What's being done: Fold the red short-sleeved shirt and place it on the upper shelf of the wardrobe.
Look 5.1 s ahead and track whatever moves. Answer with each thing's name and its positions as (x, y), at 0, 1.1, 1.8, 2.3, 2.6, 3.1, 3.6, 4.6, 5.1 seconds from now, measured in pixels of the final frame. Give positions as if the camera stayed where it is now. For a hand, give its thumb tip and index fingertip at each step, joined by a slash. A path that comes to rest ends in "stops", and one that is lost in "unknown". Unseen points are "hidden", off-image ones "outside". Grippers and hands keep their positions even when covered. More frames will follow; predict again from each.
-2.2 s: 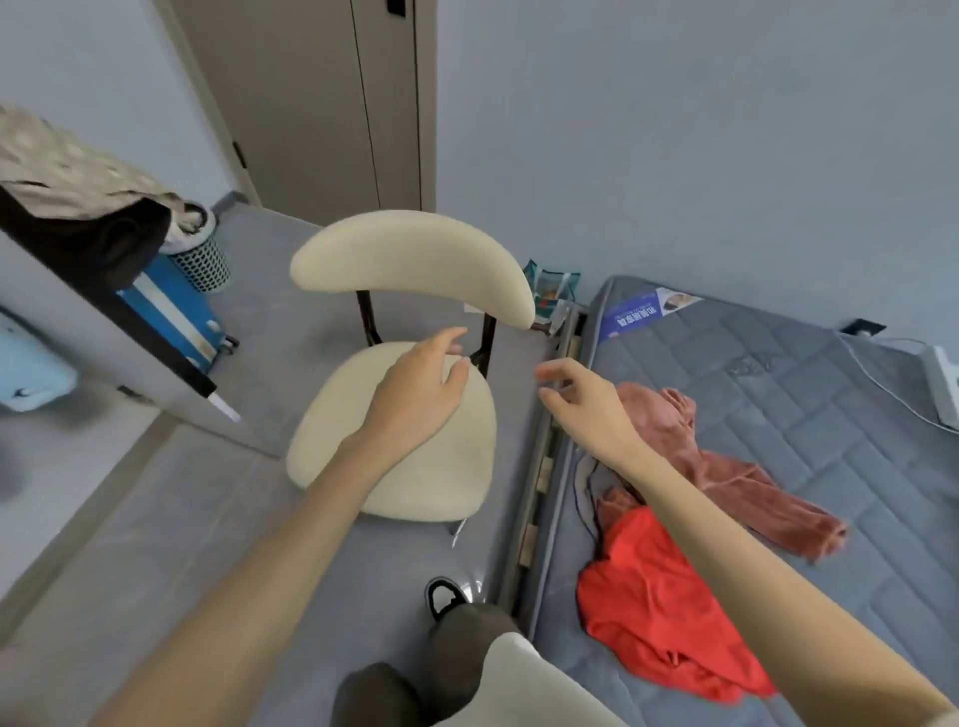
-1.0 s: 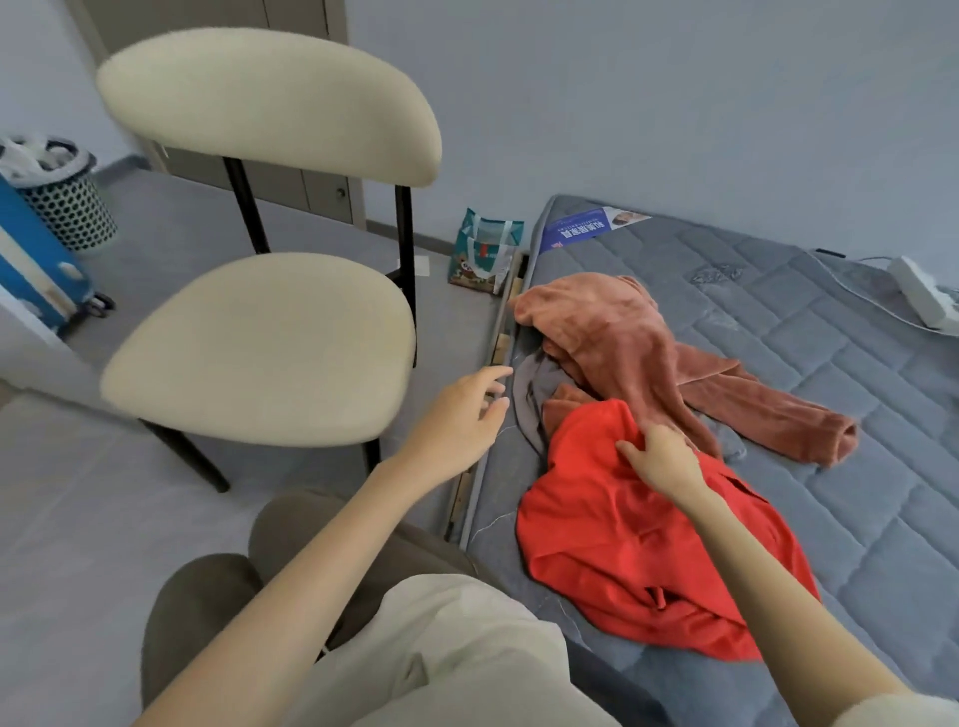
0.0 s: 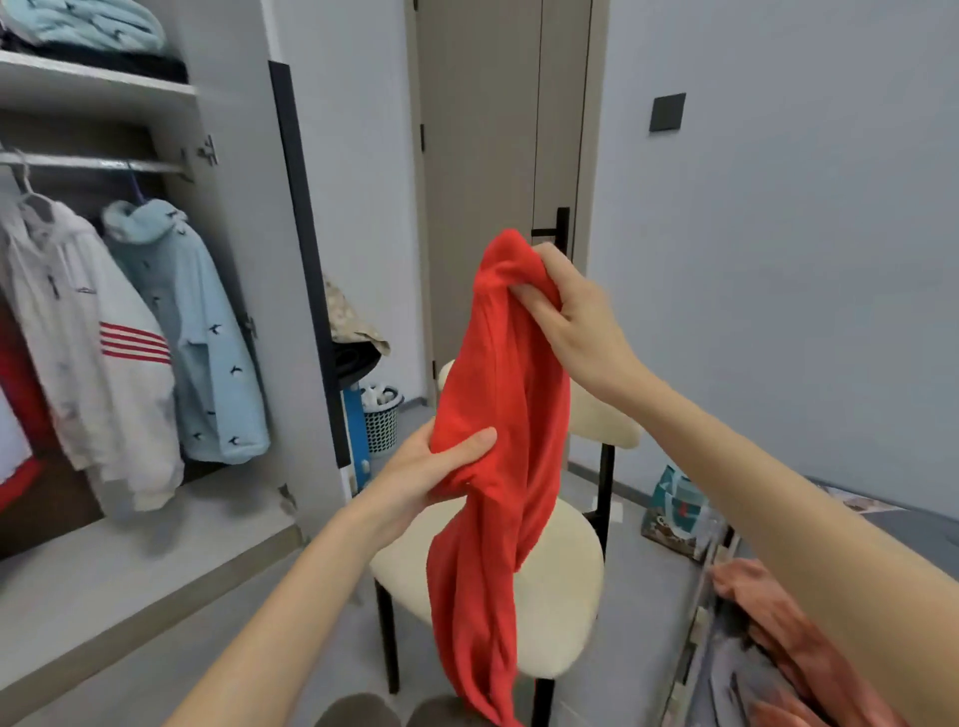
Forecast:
red short-sleeved shirt: (499, 450) (378, 495) (389, 544) (398, 525) (408, 506) (441, 329) (484, 514) (489, 577) (498, 572)
left hand: (496, 424)/(490, 419) (244, 402)/(239, 396) (385, 431)/(404, 431) (325, 398)/(336, 409) (335, 413)/(334, 430) (361, 234)/(365, 247) (416, 563)/(432, 541) (441, 599)/(460, 601) (491, 548)/(485, 518)
right hand: (516, 279)/(509, 283) (462, 408)/(465, 403) (449, 508)/(462, 475) (459, 470)/(452, 483) (472, 426)/(475, 441) (530, 257)/(512, 254) (577, 549)/(579, 554) (590, 580)/(571, 583) (548, 526)/(551, 522)

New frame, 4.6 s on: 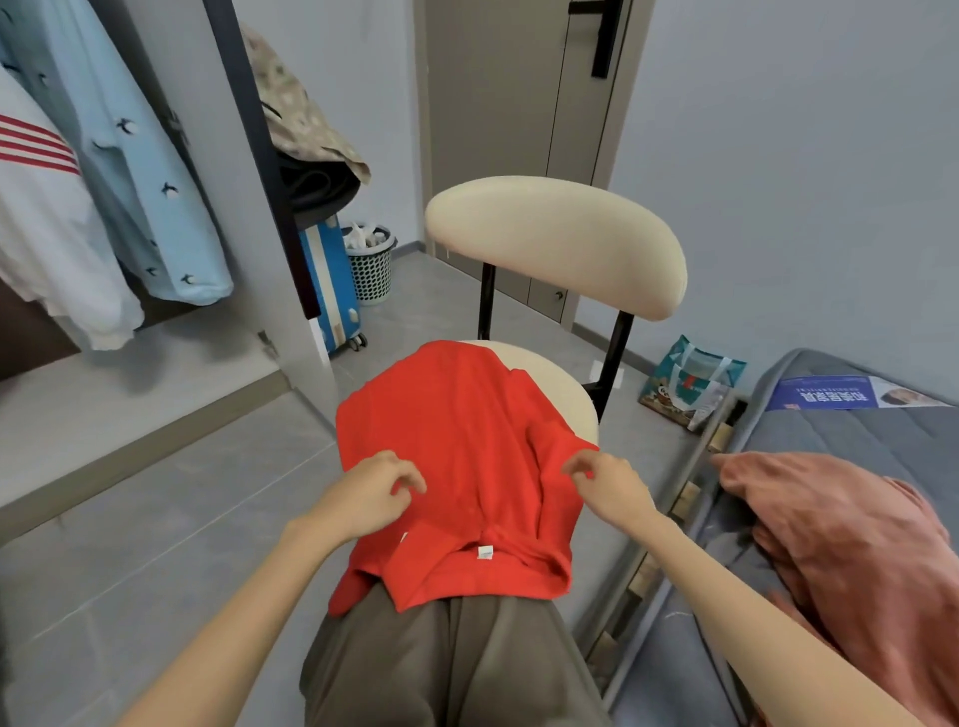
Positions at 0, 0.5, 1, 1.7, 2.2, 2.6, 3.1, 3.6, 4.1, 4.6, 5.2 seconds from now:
red short-sleeved shirt: (462, 472) (478, 465) (477, 449) (480, 432) (465, 441) (473, 423) (475, 438) (464, 461) (478, 458) (478, 454) (472, 447)
left hand: (405, 487)/(428, 490) (475, 423)/(472, 389) (478, 411)/(471, 380) (498, 436)/(484, 398) (498, 438)/(469, 395) (497, 442)/(480, 389) (480, 433)/(475, 399) (539, 468)/(544, 442) (601, 545)/(594, 478) (595, 489)/(592, 469) (469, 466)/(473, 473)
right hand: (584, 473)/(561, 472) (543, 402)/(547, 396) (549, 377)/(554, 380) (532, 350)/(541, 349) (501, 378)/(520, 382) (528, 335)/(530, 323) (531, 427)/(520, 409) (593, 508)/(595, 493) (611, 448)/(623, 453) (611, 428)/(604, 430) (527, 437)/(527, 422)

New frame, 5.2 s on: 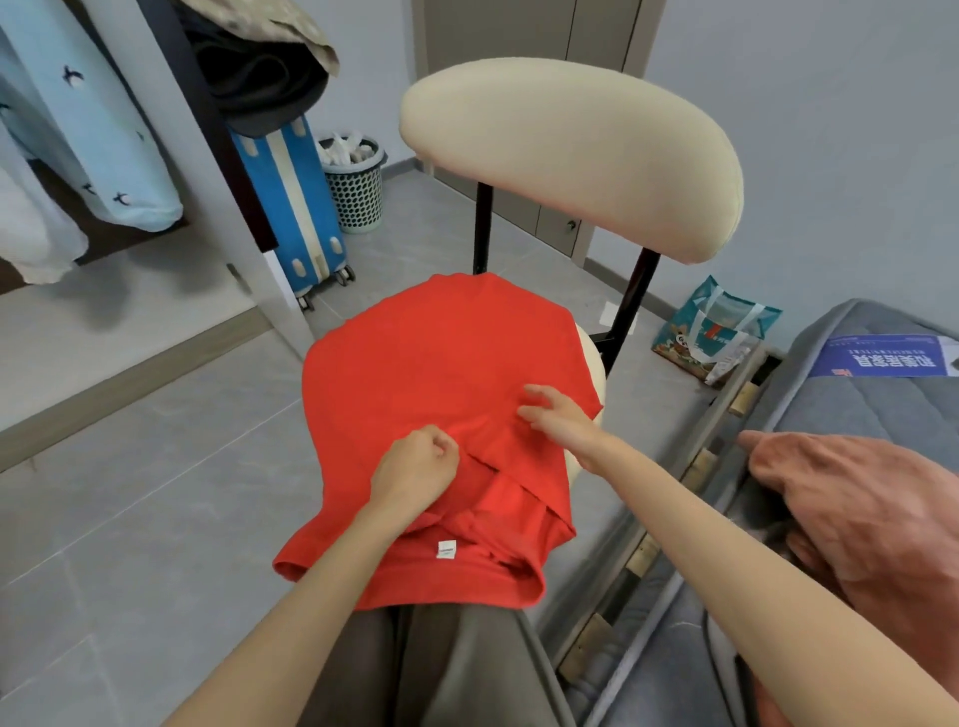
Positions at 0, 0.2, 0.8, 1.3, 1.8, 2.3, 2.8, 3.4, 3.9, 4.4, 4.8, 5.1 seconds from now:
red short-sleeved shirt: (450, 420) (438, 427) (404, 435) (398, 441) (366, 453) (396, 434) (380, 450) (407, 427) (380, 448) (419, 442) (435, 431) (440, 423)
left hand: (444, 446)/(450, 453) (372, 452)/(380, 452) (230, 585)/(239, 587) (278, 536)/(302, 532) (259, 551)/(281, 550) (289, 497)/(315, 500) (242, 535)/(240, 527) (284, 523)/(291, 519) (182, 504)/(184, 490) (413, 449)/(428, 397) (329, 484)/(325, 456) (358, 518)/(336, 484)
right hand: (518, 409)/(520, 388) (487, 413)/(478, 406) (287, 591)/(286, 561) (292, 518)/(294, 521) (274, 498)/(293, 506) (296, 473)/(309, 481) (284, 511)/(284, 514) (305, 515)/(290, 522) (280, 531)/(264, 544) (478, 428)/(467, 418) (449, 456)/(439, 444) (382, 461)/(357, 433)

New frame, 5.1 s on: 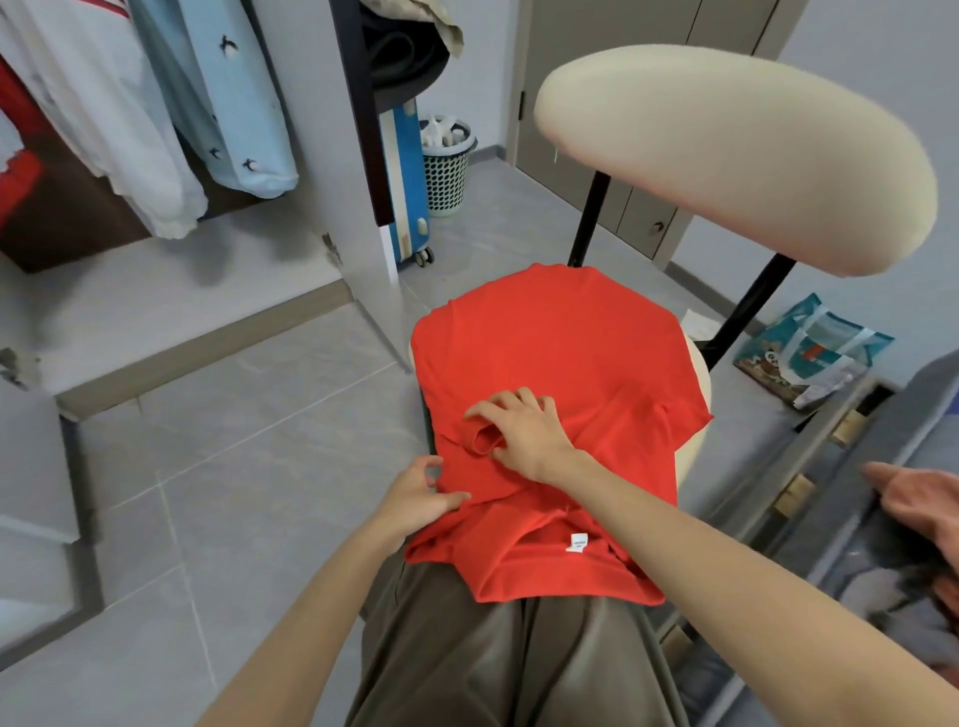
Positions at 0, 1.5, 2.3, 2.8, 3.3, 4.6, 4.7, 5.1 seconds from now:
red short-sleeved shirt: (554, 412) (577, 423) (570, 358) (562, 367) (562, 359) (570, 373) stops
left hand: (471, 494)/(445, 459) (490, 553)/(504, 527) (534, 363)/(537, 327) (530, 419)/(529, 379) (558, 440)/(545, 392) (521, 389)/(504, 355) (484, 381)/(446, 354) (448, 360)/(441, 374)
right hand: (493, 442)/(470, 411) (664, 562)/(640, 546) (617, 379)/(604, 345) (661, 434)/(683, 440) (703, 361)/(717, 364) (681, 426)/(689, 432) (678, 417)/(685, 413) (706, 385)/(714, 379)

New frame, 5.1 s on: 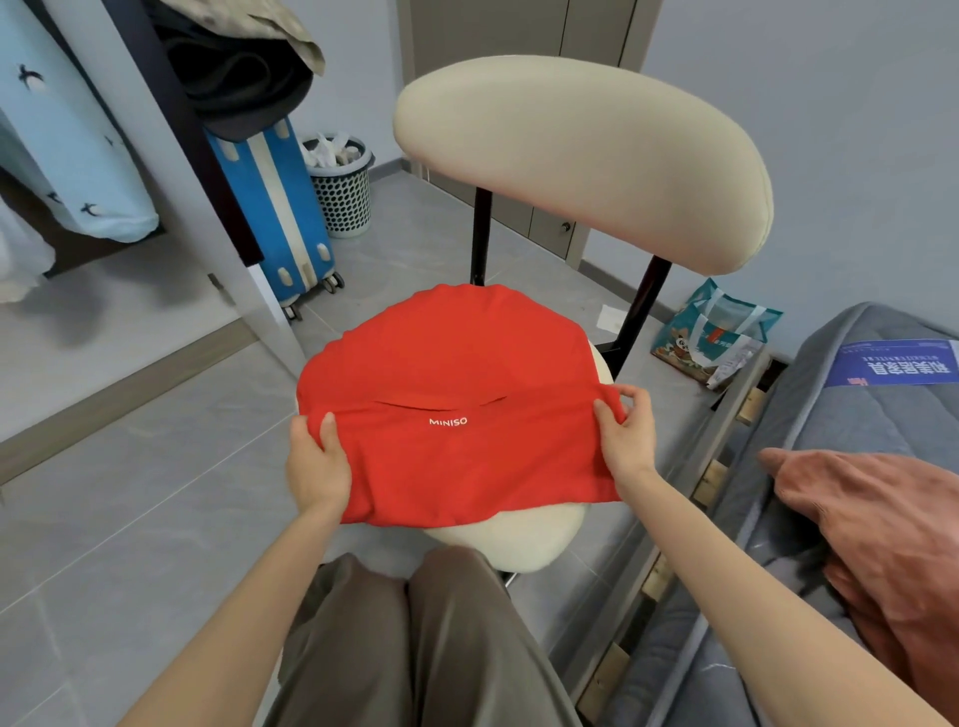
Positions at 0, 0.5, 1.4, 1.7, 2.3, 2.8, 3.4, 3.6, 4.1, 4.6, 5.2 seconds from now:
red short-sleeved shirt: (462, 408) (456, 408) (458, 411) (455, 447) (473, 449) (467, 435) (466, 431) (463, 435) (469, 437) (477, 451) (484, 456)
left hand: (324, 414)/(322, 428) (384, 443)/(374, 402) (337, 499)/(408, 457) (352, 524)/(367, 522) (353, 361)/(365, 362) (461, 417)/(456, 377) (462, 441)/(438, 389) (478, 485)/(452, 429) (444, 508)/(449, 444) (458, 475)/(459, 461) (486, 411)/(464, 381)
right hand: (600, 398)/(608, 390) (572, 436)/(576, 406) (578, 492)/(540, 471) (615, 525)/(589, 514) (587, 374)/(582, 363) (488, 413)/(484, 379) (525, 440)/(529, 398) (514, 520)/(506, 469) (576, 509)/(543, 451) (616, 469)/(597, 444) (515, 491)/(539, 496)

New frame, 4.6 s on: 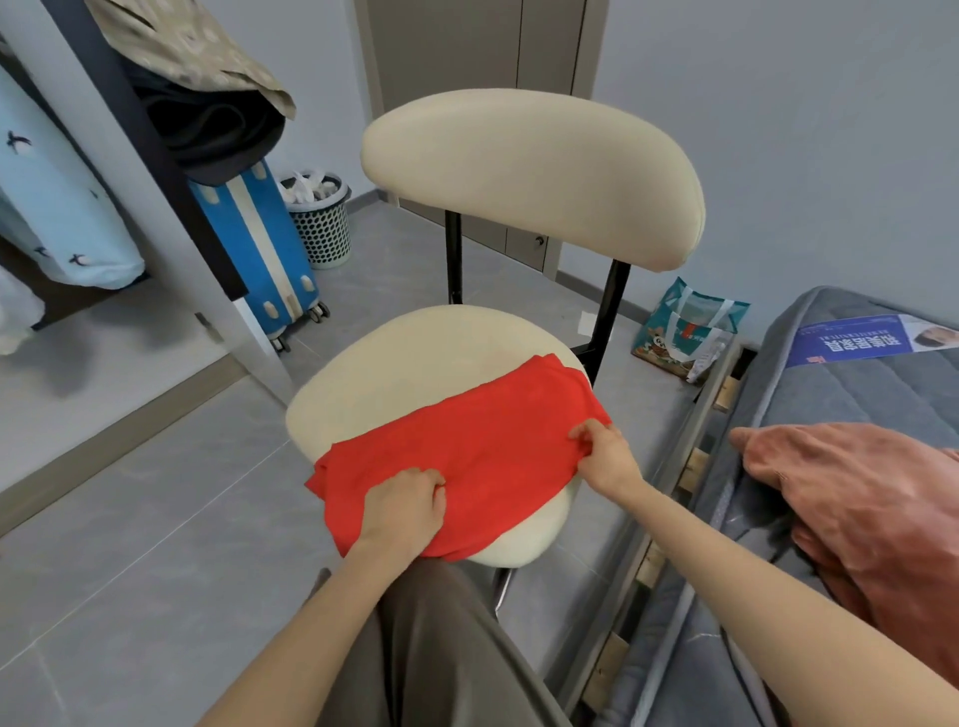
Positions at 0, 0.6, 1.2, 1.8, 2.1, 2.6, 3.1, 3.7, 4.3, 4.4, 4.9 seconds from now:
red short-sleeved shirt: (462, 454) (470, 460) (435, 446) (435, 499) (429, 359) (460, 444) (463, 440) (459, 425) (455, 429) (453, 426) (440, 424)
left hand: (444, 478)/(445, 465) (468, 416)/(446, 391) (393, 361)/(384, 357) (372, 451)/(349, 417) (362, 329)/(326, 307) (418, 477)/(406, 469) (422, 408)/(382, 382) (393, 373)/(372, 361) (422, 403)/(398, 380) (422, 401)/(392, 376) (389, 390)/(377, 373)
right hand: (594, 459)/(574, 438) (501, 490)/(525, 494) (523, 365)/(516, 369) (514, 424)/(521, 409) (542, 308)/(527, 303) (569, 466)/(553, 454) (500, 401)/(509, 414) (512, 378)/(527, 355) (485, 405)/(509, 385) (483, 406)/(509, 386) (471, 389)/(497, 373)

